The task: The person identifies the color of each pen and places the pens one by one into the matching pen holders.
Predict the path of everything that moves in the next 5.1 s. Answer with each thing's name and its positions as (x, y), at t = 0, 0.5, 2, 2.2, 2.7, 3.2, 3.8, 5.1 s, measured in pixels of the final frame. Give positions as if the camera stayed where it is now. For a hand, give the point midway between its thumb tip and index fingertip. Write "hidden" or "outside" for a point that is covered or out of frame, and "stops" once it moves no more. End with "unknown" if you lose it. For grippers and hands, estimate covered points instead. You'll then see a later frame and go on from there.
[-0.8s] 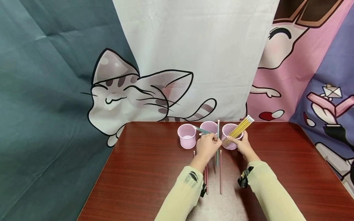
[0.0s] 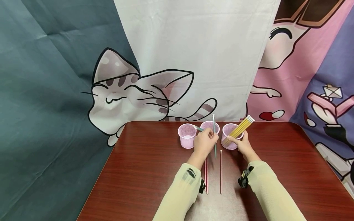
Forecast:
green pencil: (215, 136) (213, 133) (201, 127) (203, 128) stops
left hand: (214, 136) (213, 134) (200, 126) (202, 128) (203, 126) (202, 126) (205, 131) (202, 137)

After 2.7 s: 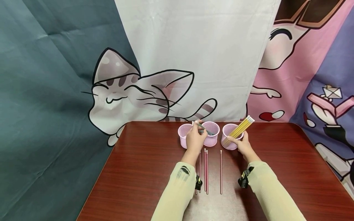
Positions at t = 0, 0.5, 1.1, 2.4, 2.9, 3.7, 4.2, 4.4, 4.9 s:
red pencil: (196, 173) (196, 173) (196, 173) (196, 173) (196, 173) (194, 173) (193, 171) (193, 171) (192, 164)
left hand: (204, 126) (202, 126) (205, 131) (202, 137) (193, 162) (193, 165) (191, 164) (192, 164) (192, 158)

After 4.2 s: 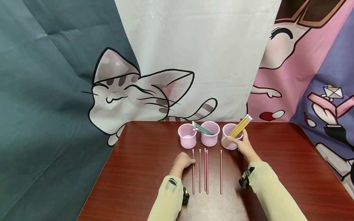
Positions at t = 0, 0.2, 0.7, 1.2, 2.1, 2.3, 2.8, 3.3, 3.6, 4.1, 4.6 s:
red pencil: (193, 171) (193, 171) (192, 164) (193, 161) (193, 152) (193, 150) (191, 145) (189, 140) (187, 136) (183, 131) (179, 127)
left hand: (191, 164) (192, 164) (192, 158) (192, 155) (191, 145) (190, 142) (189, 138) (186, 134) (183, 131) (178, 127) (175, 124)

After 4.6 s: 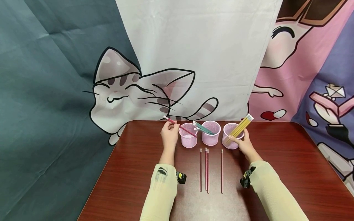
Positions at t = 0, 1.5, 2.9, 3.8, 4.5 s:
red pencil: (180, 126) (183, 135) (181, 130) stops
left hand: (176, 124) (179, 133) (191, 150) (200, 160) (200, 158)

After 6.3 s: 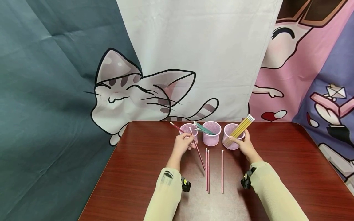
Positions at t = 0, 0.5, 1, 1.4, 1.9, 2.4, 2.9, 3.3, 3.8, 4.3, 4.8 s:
red pencil: (197, 149) (193, 142) (188, 135) (183, 130) (179, 126) (183, 134) stops
left hand: (194, 137) (189, 132) (182, 127) (176, 123) (171, 121) (178, 132) (180, 133) (191, 150) (205, 163) stops

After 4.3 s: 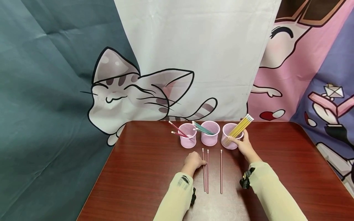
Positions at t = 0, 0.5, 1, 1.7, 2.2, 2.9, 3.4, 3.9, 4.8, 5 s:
red pencil: (204, 169) (204, 170) (203, 170) (202, 168) (202, 165) (204, 161) (202, 156) (200, 152) (196, 145) (195, 143)
left hand: (203, 165) (203, 164) (202, 165) (201, 163) (201, 160) (201, 155) (201, 151) (198, 147) (193, 140) (192, 139)

